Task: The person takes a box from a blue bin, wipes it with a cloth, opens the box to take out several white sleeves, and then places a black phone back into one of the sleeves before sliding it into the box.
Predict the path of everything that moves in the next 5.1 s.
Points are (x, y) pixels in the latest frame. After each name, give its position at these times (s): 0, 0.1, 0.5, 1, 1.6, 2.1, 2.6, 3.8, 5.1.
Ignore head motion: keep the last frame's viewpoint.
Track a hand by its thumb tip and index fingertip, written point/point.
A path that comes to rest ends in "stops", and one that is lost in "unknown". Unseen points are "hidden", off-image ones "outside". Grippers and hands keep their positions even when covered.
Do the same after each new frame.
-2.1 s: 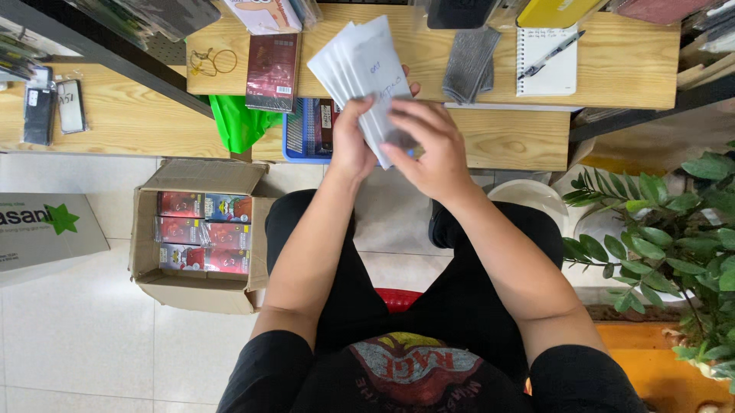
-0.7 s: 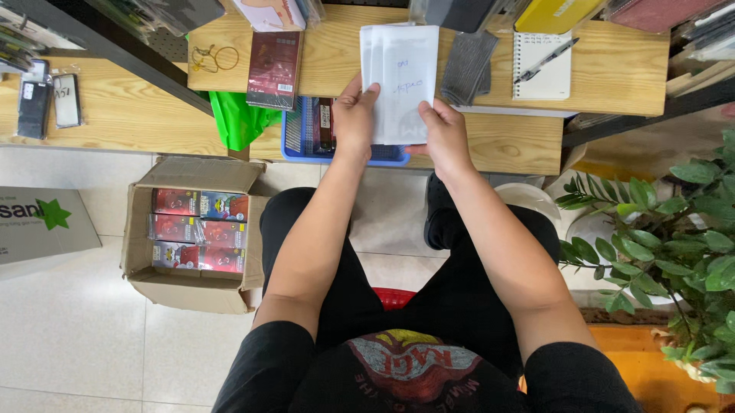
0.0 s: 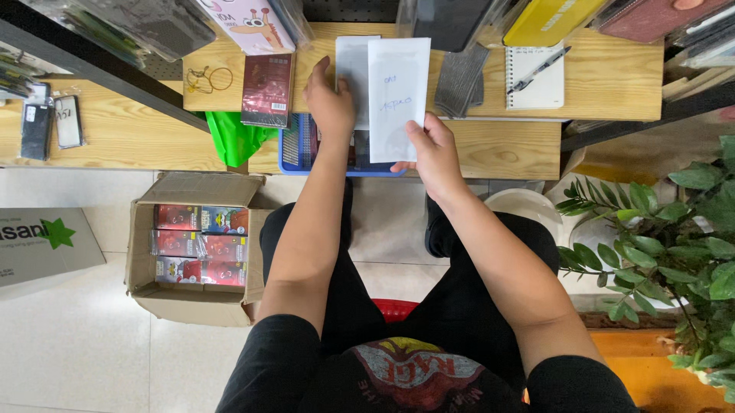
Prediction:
white sleeve with blue handwriting: (397, 100) (400, 95) (378, 98) (318, 88) (342, 89) (366, 109) (375, 114) (437, 186) (429, 202)
black screen protector with winged logo: hidden hidden hidden hidden hidden hidden (370, 43) (468, 131) (449, 152)
left hand: (337, 81)/(327, 60) (346, 68)/(351, 59) (354, 83)/(378, 86) (287, 79)/(311, 74) (316, 78)/(345, 77) (319, 86)/(392, 82) (337, 94)/(401, 103) (411, 148)/(469, 169) (413, 138)/(478, 156)
right hand: (409, 124)/(402, 118) (404, 126)/(402, 114) (402, 125)/(383, 123) (371, 137)/(367, 103) (394, 109)/(375, 126) (377, 160)/(373, 165) (379, 165)/(373, 157) (501, 150)/(464, 98) (498, 111)/(471, 89)

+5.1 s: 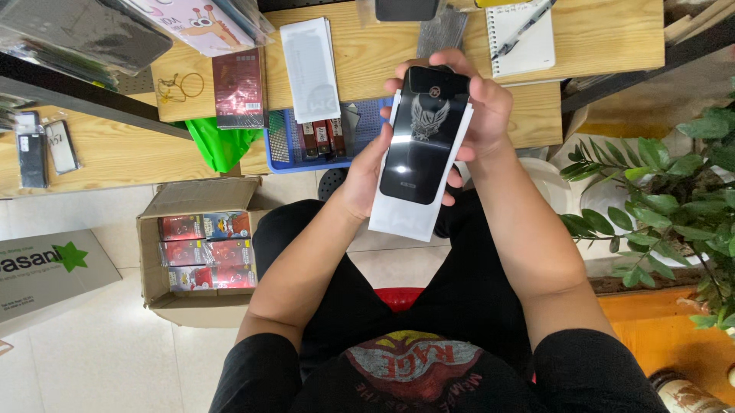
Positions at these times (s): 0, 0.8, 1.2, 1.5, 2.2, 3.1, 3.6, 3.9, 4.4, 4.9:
white sleeve with blue handwriting: (411, 189) (383, 173) (387, 171) (385, 175) (327, 139) (374, 164) (327, 145) (358, 161) (378, 185) (373, 178)
black screen protector with winged logo: (424, 134) (382, 130) (385, 124) (385, 127) (318, 98) (382, 120) (320, 94) (357, 108) (392, 132) (376, 121)
left hand: (384, 124)/(457, 134) (344, 117)/(411, 103) (354, 106)/(412, 99) (358, 107)/(399, 104) (273, 80)/(351, 65) (359, 104)/(401, 96) (281, 84)/(341, 67) (323, 95)/(376, 83) (362, 112)/(416, 136) (342, 105)/(394, 105)
right hand: (469, 83)/(436, 64) (453, 75)/(477, 108) (430, 98)/(439, 53) (412, 122)/(395, 54) (352, 208)/(324, 165) (399, 138)/(390, 71) (348, 216)/(316, 170) (370, 207)/(330, 157) (417, 136)/(404, 57) (408, 128)/(403, 47)

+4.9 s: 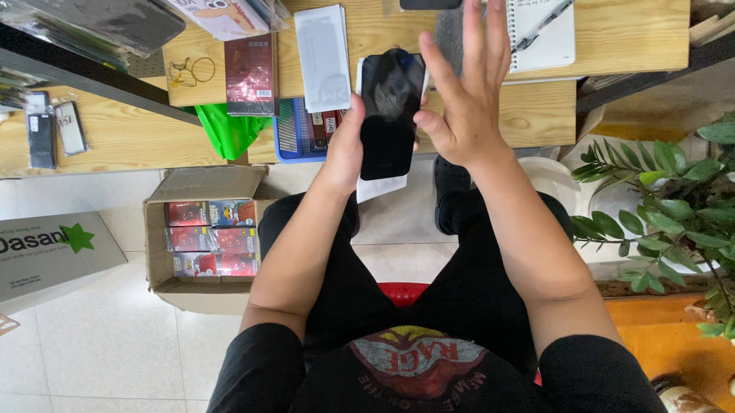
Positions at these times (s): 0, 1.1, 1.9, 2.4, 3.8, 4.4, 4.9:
white sleeve with blue handwriting: (384, 172) (348, 139) (335, 130) (338, 128) (396, 117) (367, 97) (343, 89)
black screen protector with winged logo: (389, 115) (334, 90) (320, 86) (327, 85) (410, 122) (447, 106) (464, 104)
left hand: (356, 97)/(409, 98) (296, 67)/(349, 60) (273, 71)/(282, 43) (282, 69)/(283, 40) (419, 124)/(392, 56) (381, 98)/(356, 41) (358, 79)/(323, 33)
right hand: (423, 123)/(422, 39) (368, 165)/(360, 101) (363, 155)/(357, 119) (367, 159)/(359, 122) (427, 113)/(409, 50) (482, 55)/(451, 19) (509, 55)/(460, 30)

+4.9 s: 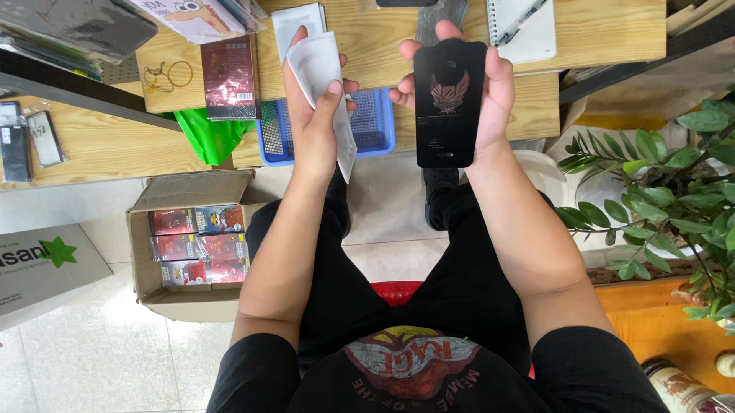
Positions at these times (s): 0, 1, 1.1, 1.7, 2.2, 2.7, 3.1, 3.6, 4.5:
white sleeve with blue handwriting: (325, 92) (336, 93) (336, 92) (342, 94) (344, 93) (363, 94) (375, 92) (386, 99) (393, 104)
black screen protector with winged logo: (448, 103) (447, 103) (447, 103) (446, 98) (443, 98) (454, 80) (485, 71) (469, 64) (449, 62)
left hand: (339, 82)/(301, 35) (351, 87)/(323, 39) (352, 87)/(324, 40) (357, 88)/(328, 42) (357, 88)/(333, 43) (359, 93)/(375, 79) (373, 97)/(381, 68) (373, 104)/(389, 80) (391, 110)/(395, 86)
right hand: (491, 53)/(441, 29) (490, 62)/(439, 34) (490, 59)/(438, 33) (484, 47)/(433, 43) (482, 49)/(424, 47) (513, 30)/(477, 14) (551, 19)/(516, 12) (543, 25)/(519, 6) (503, 29)/(508, 29)

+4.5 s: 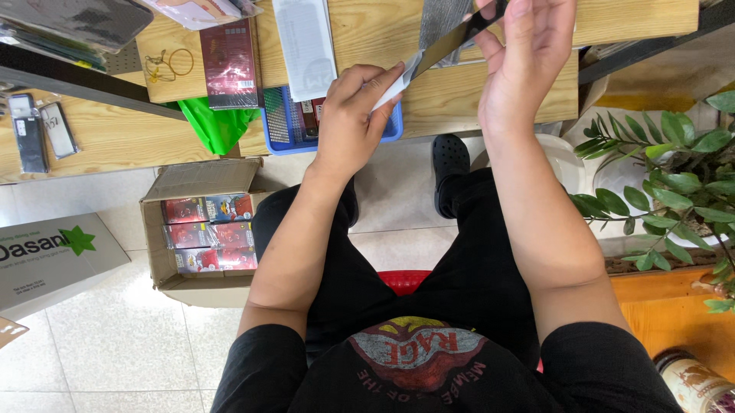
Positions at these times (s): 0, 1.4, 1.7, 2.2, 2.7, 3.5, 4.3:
white sleeve with blue handwriting: (396, 86) (393, 107) (382, 92) (367, 83) (377, 71) (379, 25) (381, 22)
left hand: (395, 93)/(399, 66) (380, 82)/(376, 80) (357, 77)/(355, 79) (342, 46)/(342, 51) (355, 28)/(359, 34) (313, 52)/(294, 36) (308, 74)/(279, 34)
right hand: outside (434, 64)/(422, 42) (424, 66)/(423, 70) (406, 70)/(405, 35) (417, 42)/(420, 28) (408, 53)/(412, 19) (393, 107)/(397, 83)

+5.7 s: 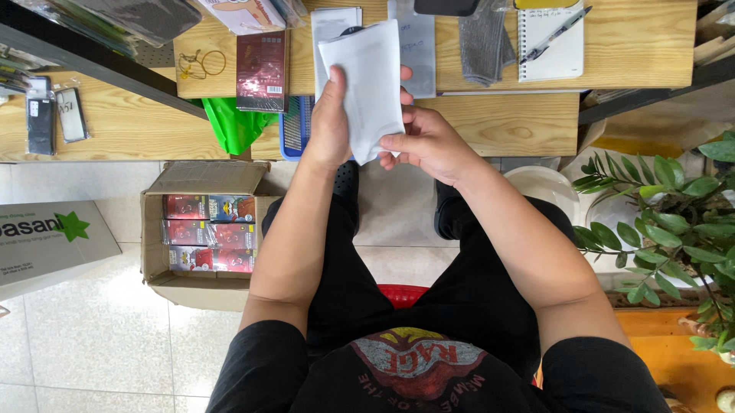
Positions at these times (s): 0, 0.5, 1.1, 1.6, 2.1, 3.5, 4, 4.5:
plain white sleeve: (367, 92) (369, 99) (419, 156) (433, 180) (435, 183) (445, 183) (442, 174) (433, 186)
black screen protector with winged logo: (351, 31) (352, 30) (437, 84) (464, 111) (478, 102) (490, 92) (511, 91) (443, 137)
left hand: (332, 71)/(405, 74) (336, 75)/(402, 85) (404, 121)/(444, 128) (423, 144)/(463, 152) (426, 146)/(468, 158) (435, 153)/(468, 162) (439, 133)/(485, 152) (409, 116)/(474, 129)
right hand: (382, 141)/(381, 137) (384, 146)/(382, 150) (481, 107)/(446, 58) (503, 119)/(458, 66) (525, 93)/(483, 32) (550, 67)/(506, 16) (594, 37)/(549, 19) (495, 86)/(452, 63)

